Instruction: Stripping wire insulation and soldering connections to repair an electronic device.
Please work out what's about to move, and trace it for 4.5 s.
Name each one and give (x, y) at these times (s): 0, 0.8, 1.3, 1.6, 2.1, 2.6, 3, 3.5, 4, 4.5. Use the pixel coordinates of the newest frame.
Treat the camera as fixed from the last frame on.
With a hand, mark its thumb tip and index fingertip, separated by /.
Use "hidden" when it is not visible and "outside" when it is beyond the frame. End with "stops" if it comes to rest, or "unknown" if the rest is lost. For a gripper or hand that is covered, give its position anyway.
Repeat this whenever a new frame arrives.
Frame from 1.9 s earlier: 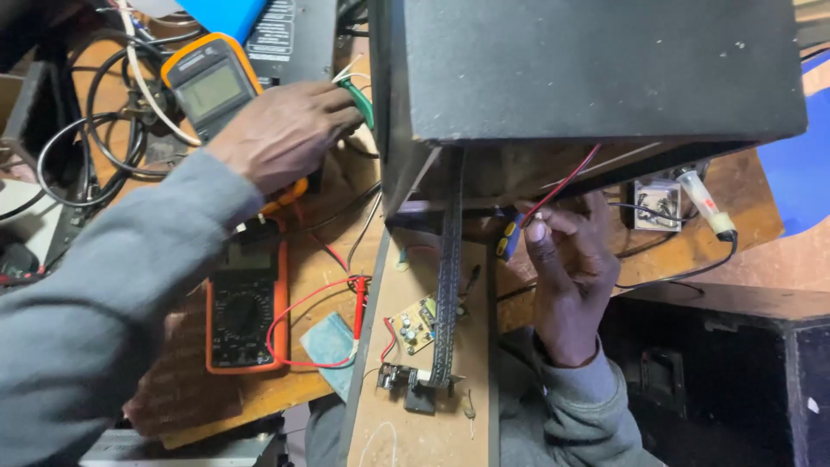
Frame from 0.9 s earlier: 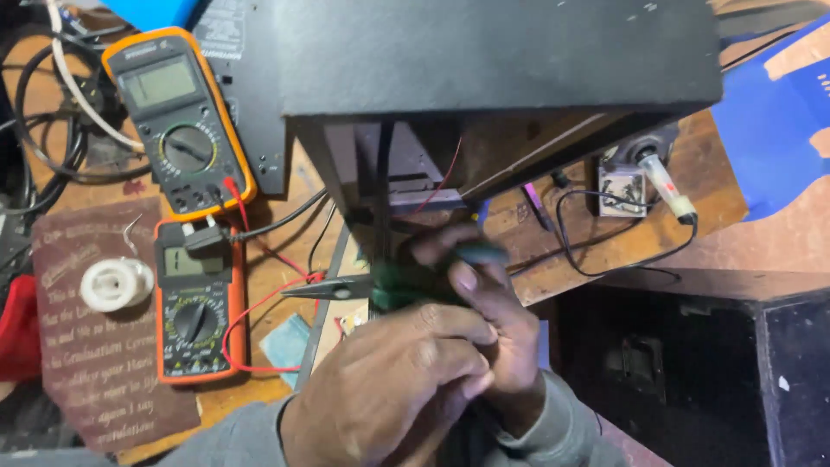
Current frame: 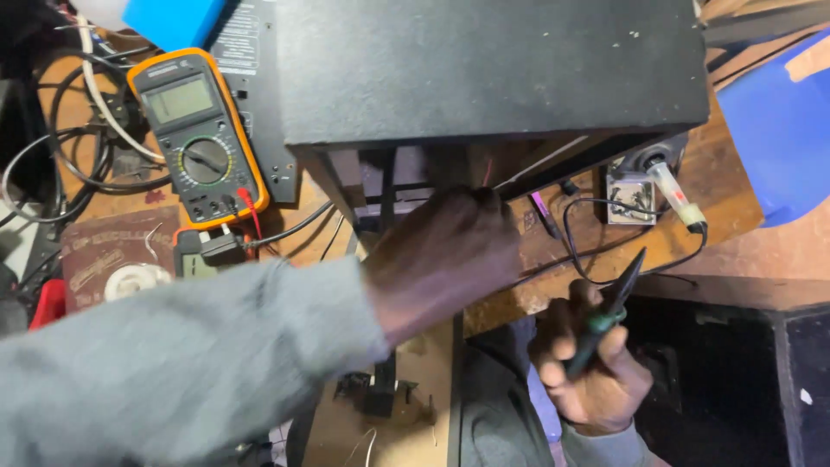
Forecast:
green-handled pliers: (603, 318) (532, 308) (485, 316) (472, 319) (476, 313) (481, 325) (498, 329) (512, 271) (495, 254) (495, 254)
red and black wire pair: (489, 173) (377, 206) (364, 220) (365, 216) (376, 212) (390, 214) (418, 210) (362, 196) (423, 216) (422, 198)
small white wire connector: hidden (493, 252) (425, 301) (443, 311) (454, 307) (458, 316) (484, 296) hidden hidden hidden
left hand: (489, 227)/(481, 234) (455, 328)/(465, 301) (402, 334)/(410, 316) (417, 332)/(432, 323) (421, 331)/(445, 306) (425, 339)/(443, 325) (453, 346)/(458, 330) (430, 324)/(441, 302) (466, 336)/(466, 325) (446, 318)/(439, 303)
right hand: (619, 333)/(586, 313) (509, 330)/(505, 293) (469, 327)/(475, 317) (453, 318)/(467, 307) (471, 313)/(482, 307) (470, 341)/(495, 322) (468, 342)/(484, 346) (504, 285)/(518, 279) (493, 337)/(504, 310) (699, 241)/(701, 232)

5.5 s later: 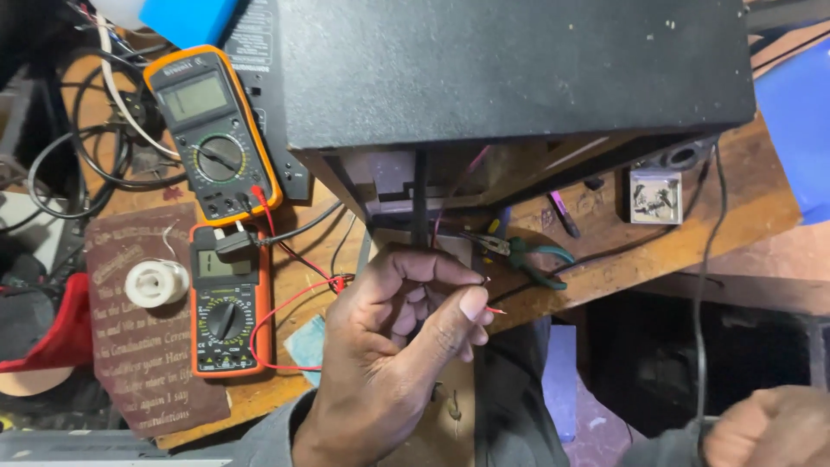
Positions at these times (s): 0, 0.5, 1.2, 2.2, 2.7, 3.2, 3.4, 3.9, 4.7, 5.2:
red and black wire pair: (447, 197) (436, 206) (429, 210) (435, 206) (449, 205) (501, 208) (507, 208) (542, 217) (465, 207) (410, 181)
soldering iron: (664, 302) (642, 389) (619, 382) (619, 377) (725, 347) (633, 299) (629, 304) (648, 303) (686, 311) (474, 291)
left hand: (480, 302)/(468, 284) (466, 316)/(462, 306) (459, 316)/(455, 305) (465, 315)/(459, 298) (484, 327)/(482, 317) (542, 339)/(538, 316) (545, 335)/(528, 336) (579, 336)/(571, 344) (484, 354)/(496, 359) (436, 289)/(433, 255)
right hand: (778, 443)/(798, 439) (670, 425)/(673, 392) (655, 414)/(657, 385) (653, 414)/(661, 385) (779, 444)/(732, 386) (556, 332)/(616, 316) (568, 363)/(586, 319) (588, 369)/(633, 339) (706, 353)/(707, 345) (467, 335)/(486, 306)

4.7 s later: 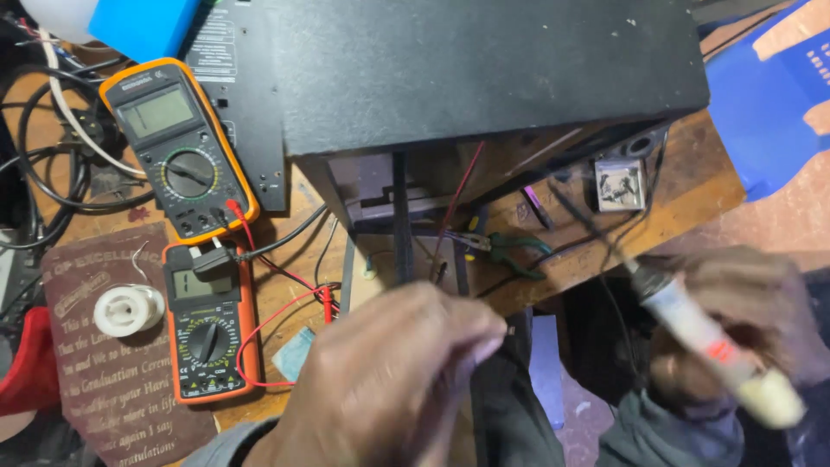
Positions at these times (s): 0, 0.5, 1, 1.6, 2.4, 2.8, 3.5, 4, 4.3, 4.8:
red and black wire pair: (454, 202) (398, 182) (377, 185) (406, 208) (403, 209) (403, 210) (401, 213) (414, 210) stops
soldering iron: (656, 285) (461, 287) (551, 304) (544, 334) (537, 332) (537, 329) (538, 330) (550, 331) stops
left hand: (483, 337)/(494, 341) (431, 283)/(424, 252) (429, 286)/(436, 257) (454, 299)/(447, 291) (447, 298)/(445, 293) (445, 301)/(445, 297) (445, 307)/(446, 304) (456, 309)/(444, 300) stops
right hand: (677, 322)/(677, 316) (458, 331)/(474, 301) (553, 327)/(552, 289) (528, 337)/(564, 314) (518, 330)/(559, 317) (523, 320)/(561, 324) (522, 313)/(557, 330) (538, 310)/(570, 334) (539, 307)/(569, 339) (532, 322)/(569, 338)

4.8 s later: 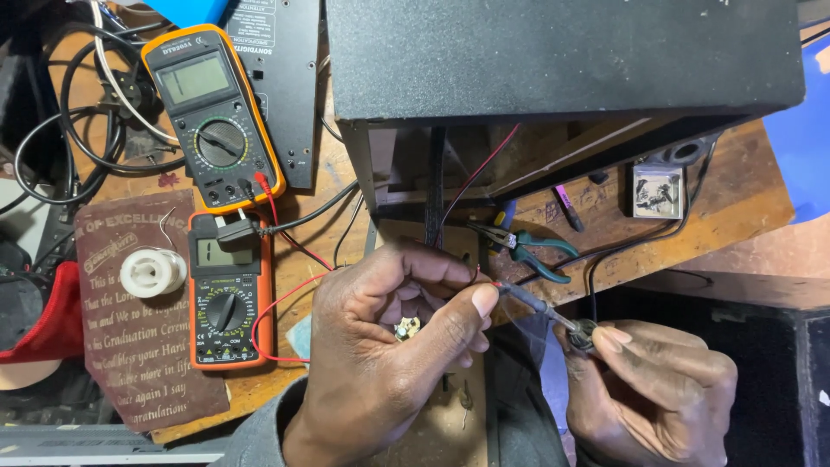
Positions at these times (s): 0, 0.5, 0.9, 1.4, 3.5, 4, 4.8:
red and black wire pair: (460, 195) (472, 192) (498, 194) (516, 199) hidden (482, 183) (482, 183)
soldering iron: (582, 335) (683, 304) (696, 339) (696, 332) hidden (649, 252) (623, 224)
wooden panel with circuit boards: (434, 363) (434, 363) (434, 363) (434, 363) (434, 363) (428, 335) (251, 306)
left hand: (489, 295)/(477, 292) (514, 305)/(512, 289) (536, 314)/(543, 301) (551, 317)/(540, 329) (273, 300)/(270, 257) (362, 378)/(390, 340) (218, 258)/(264, 221)
right hand: (563, 323)/(604, 343) (632, 309)/(654, 305) (555, 308)/(632, 331) (561, 310)/(634, 328) (747, 225)/(711, 202) (609, 266)/(620, 279) (541, 235)/(568, 205)

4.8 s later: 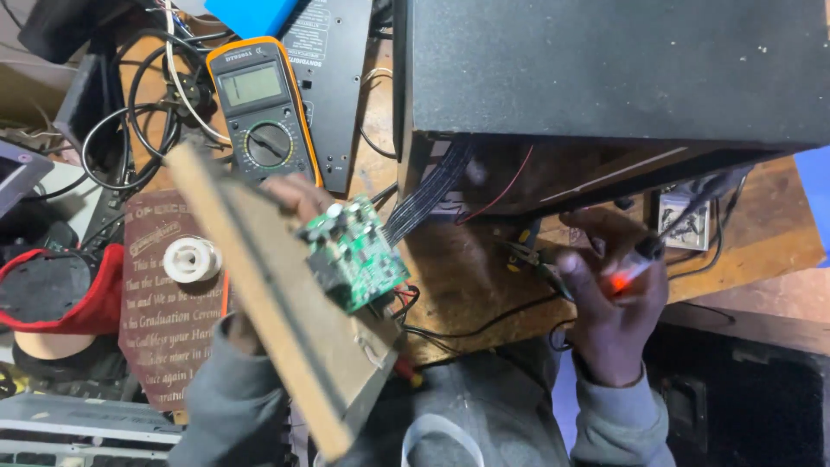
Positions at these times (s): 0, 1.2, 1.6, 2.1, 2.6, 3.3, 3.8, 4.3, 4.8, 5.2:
soldering iron: (647, 249) (655, 231) (677, 261) (656, 291) (494, 320) (542, 339) (501, 313) (497, 306) (460, 334) (518, 284)
wooden panel with circuit boards: (296, 296) (283, 238) (232, 234) (241, 234) stops
blue-backed sandpaper piece: (343, 352) (343, 352) (343, 352) (343, 352) (330, 381) (412, 328) (393, 353) (329, 339) (358, 329) (355, 312)
left hand: (269, 250)/(307, 220) (305, 163)/(336, 143) (251, 282)/(256, 246) (188, 366)/(182, 365) (347, 394)/(306, 364) (316, 448)/(276, 409) (385, 389)/(399, 334) (318, 365)/(323, 322) (342, 361)/(348, 318) (311, 356)/(344, 291)
right hand: (566, 254)/(594, 227) (589, 222)/(609, 243) (604, 249)/(607, 267) (583, 278)/(609, 317) (495, 336)/(496, 316) (440, 344)/(488, 341) (424, 331)/(469, 334) (480, 316)/(489, 295) (460, 341)/(457, 317) (520, 295)/(530, 282)

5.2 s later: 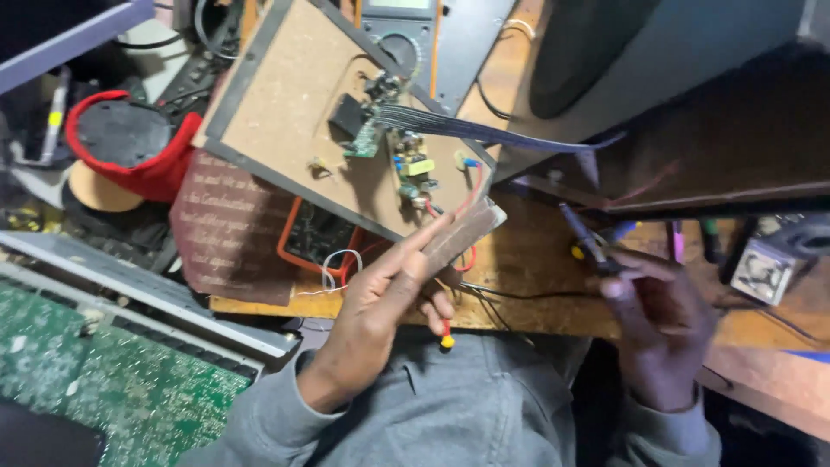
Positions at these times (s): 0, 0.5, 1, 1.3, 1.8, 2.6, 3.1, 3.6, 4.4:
red and black wire pair: (645, 187) (645, 187) (645, 187) (645, 187) (645, 187) (636, 197) (667, 212) (703, 202) (679, 206)
soldering iron: (608, 266) (582, 294) (609, 262) (613, 321) (604, 282) (658, 276) (753, 304) (764, 396) (779, 351)
blue-backed sandpaper piece: (456, 237) (424, 251) (444, 281) (451, 283) (461, 307) (557, 224) stops
white solder spool: hidden hidden hidden hidden hidden hidden (305, 297) (577, 279) (584, 291)
left hand: (421, 261)/(449, 214) (464, 291)/(463, 254) (461, 326)/(476, 289) (466, 323)/(477, 278) (468, 347)/(510, 280) (242, 151)/(224, 124) (348, 222)/(344, 185) (592, 288)/(597, 284) (613, 313)/(613, 301)
right hand: (608, 277)/(622, 267) (583, 302)/(594, 300) (612, 279)/(617, 273) (606, 341)/(628, 318) (626, 305)/(626, 293) (594, 231)/(620, 248) (630, 273)/(668, 307) (636, 301)/(695, 367) (618, 314)/(692, 340)

